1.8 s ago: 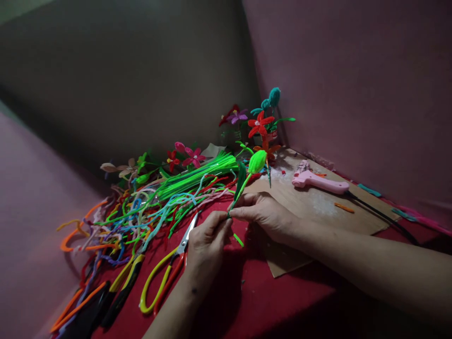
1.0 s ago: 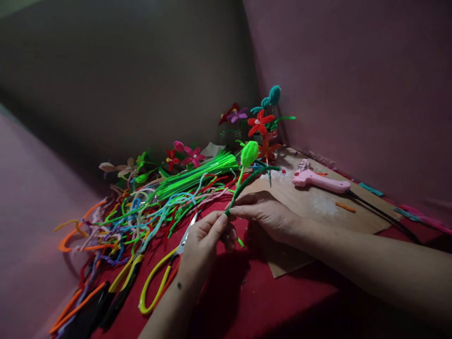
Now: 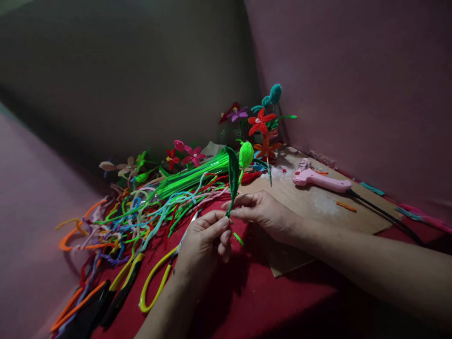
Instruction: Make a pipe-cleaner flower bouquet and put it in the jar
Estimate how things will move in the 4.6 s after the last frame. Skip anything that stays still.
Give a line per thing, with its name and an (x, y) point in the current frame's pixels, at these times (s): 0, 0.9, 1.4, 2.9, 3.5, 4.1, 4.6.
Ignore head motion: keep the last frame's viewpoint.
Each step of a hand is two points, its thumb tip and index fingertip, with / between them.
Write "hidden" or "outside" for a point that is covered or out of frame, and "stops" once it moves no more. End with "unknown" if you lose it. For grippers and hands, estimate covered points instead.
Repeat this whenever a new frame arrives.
left hand: (230, 219)/(231, 223) (230, 218)/(231, 223) (229, 218)/(234, 225) (233, 223)/(235, 226) (227, 224)/(229, 230) (233, 228)/(229, 216) (231, 222)/(232, 229)
right hand: (231, 216)/(224, 213) (232, 215)/(229, 222) (233, 215)/(233, 219) (230, 212)/(228, 216) (232, 219)/(227, 220) (233, 212)/(234, 215) (232, 219)/(230, 222)

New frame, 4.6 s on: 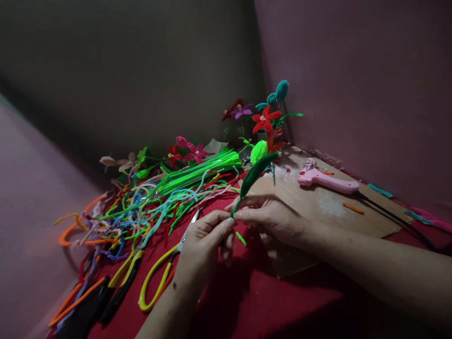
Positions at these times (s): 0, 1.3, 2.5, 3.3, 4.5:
green pipe-cleaner tulip with leaf: (249, 179) (249, 182) (221, 171) (239, 176) (239, 178)
left hand: (235, 221)/(236, 229) (230, 234)/(236, 241) (226, 210)/(232, 219) (223, 218)/(227, 213) (222, 217)/(225, 226)
right hand: (236, 218)/(234, 221) (237, 228)/(231, 225) (221, 208)/(222, 209) (224, 210)/(223, 212) (225, 214)/(224, 215)

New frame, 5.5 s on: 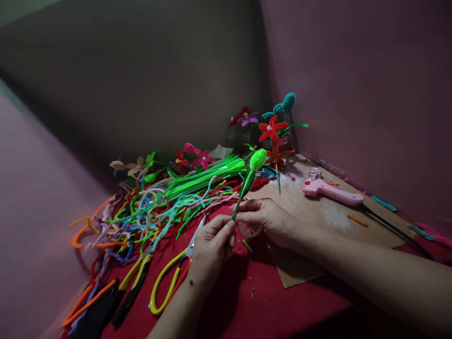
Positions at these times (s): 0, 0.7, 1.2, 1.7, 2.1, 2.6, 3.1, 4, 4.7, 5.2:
green pipe-cleaner tulip with leaf: (247, 184) (250, 185) (246, 183) (245, 185) (250, 184) (246, 183) (242, 184) (224, 206) (227, 202) (226, 204)
floral tape on white spool: (249, 229) hidden hidden hidden hidden hidden hidden (252, 255) (251, 247) (250, 254)
left hand: (237, 222)/(239, 225) (237, 223)/(244, 233) (237, 226)/(240, 229) (236, 225)/(238, 231) (235, 222)/(240, 231) (235, 221)/(237, 225) (224, 214)/(226, 221) (237, 229)/(232, 239) (230, 221)/(232, 222) (240, 231)/(234, 240)
right hand: (237, 219)/(233, 213) (239, 219)/(239, 223) (235, 220)/(233, 222) (236, 222)/(232, 227) (237, 218)/(236, 218) (238, 222)/(232, 222) (236, 222)/(243, 226) (236, 247)/(238, 251) (234, 242)/(239, 247) (235, 249)/(242, 253)

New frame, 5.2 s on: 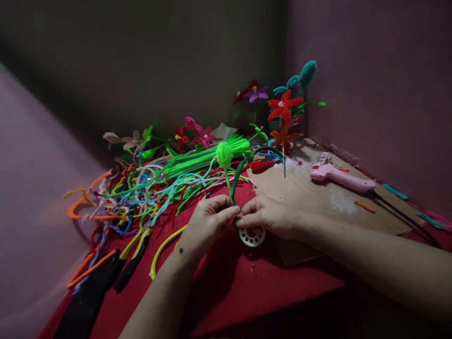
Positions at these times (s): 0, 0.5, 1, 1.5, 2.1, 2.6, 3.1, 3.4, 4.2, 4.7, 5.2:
green pipe-cleaner tulip with leaf: (230, 182) (226, 188) (221, 185) (220, 178) (222, 177) (223, 183) (223, 183) (221, 182) (223, 184) (225, 188) (227, 183)
left hand: (243, 210)/(236, 218) (237, 215)/(243, 210) (231, 204)/(234, 183) (240, 203)/(231, 212) (231, 201)/(234, 197) (238, 205)/(235, 210) (232, 202)/(236, 192) (236, 201)/(236, 209) (233, 198)/(237, 201) (234, 205)/(245, 204) (239, 203)/(234, 210)
right hand: (237, 227)/(244, 231) (237, 232)/(239, 245) (235, 224)/(235, 229) (235, 217)/(240, 228) (235, 216)/(239, 225) (236, 219)/(235, 229) (233, 220)/(233, 229) (234, 222)/(234, 234) (235, 223)/(238, 231) (235, 232)/(236, 240) (235, 224)/(243, 232)

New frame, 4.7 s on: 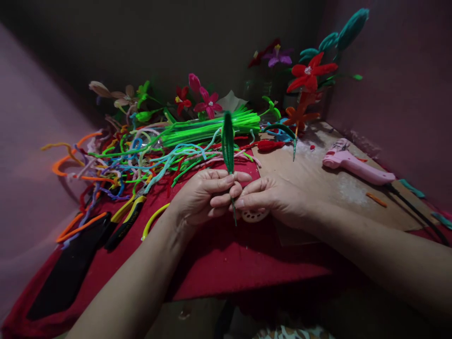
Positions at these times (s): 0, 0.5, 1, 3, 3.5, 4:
green pipe-cleaner tulip with leaf: (230, 158) (231, 156) (236, 154) (245, 176) stops
yellow and red handled scissors: (159, 213) hidden hidden (181, 209) (193, 274) (219, 291)
floral tape on white spool: (254, 210) (254, 206) (256, 205) (262, 201) stops
left hand: (237, 179)/(249, 180) (243, 178)/(236, 186) (243, 177)/(239, 184) (178, 226)/(177, 217) (210, 299)/(223, 267) outside
right hand: (235, 207)/(236, 216) (235, 200)/(243, 210) (242, 202)/(242, 214) (255, 191)/(257, 208) (253, 195)/(251, 204) (249, 195)/(245, 202)

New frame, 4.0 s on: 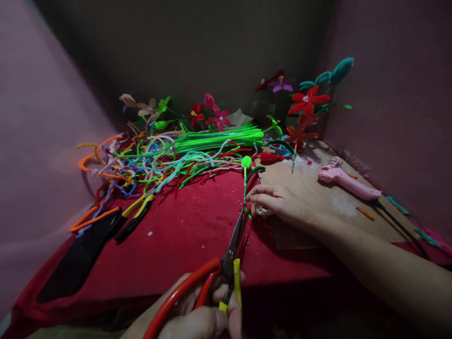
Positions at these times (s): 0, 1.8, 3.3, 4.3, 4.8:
green pipe-cleaner tulip with leaf: (246, 185) (252, 186) (255, 184) (259, 166) (254, 160)
yellow and red handled scissors: (222, 273) (184, 229) (184, 208) stops
floral tape on white spool: (263, 208) (269, 203) hidden (295, 191) (295, 191)
left hand: (233, 331)/(239, 335) (190, 238)/(191, 224) (238, 196)/(243, 192) (265, 182)/(257, 189) (260, 184)/(260, 186)
right hand: (251, 200)/(246, 205) (256, 196)/(256, 206) (289, 162)/(277, 174) (253, 209)/(258, 217) (261, 203)/(250, 210)

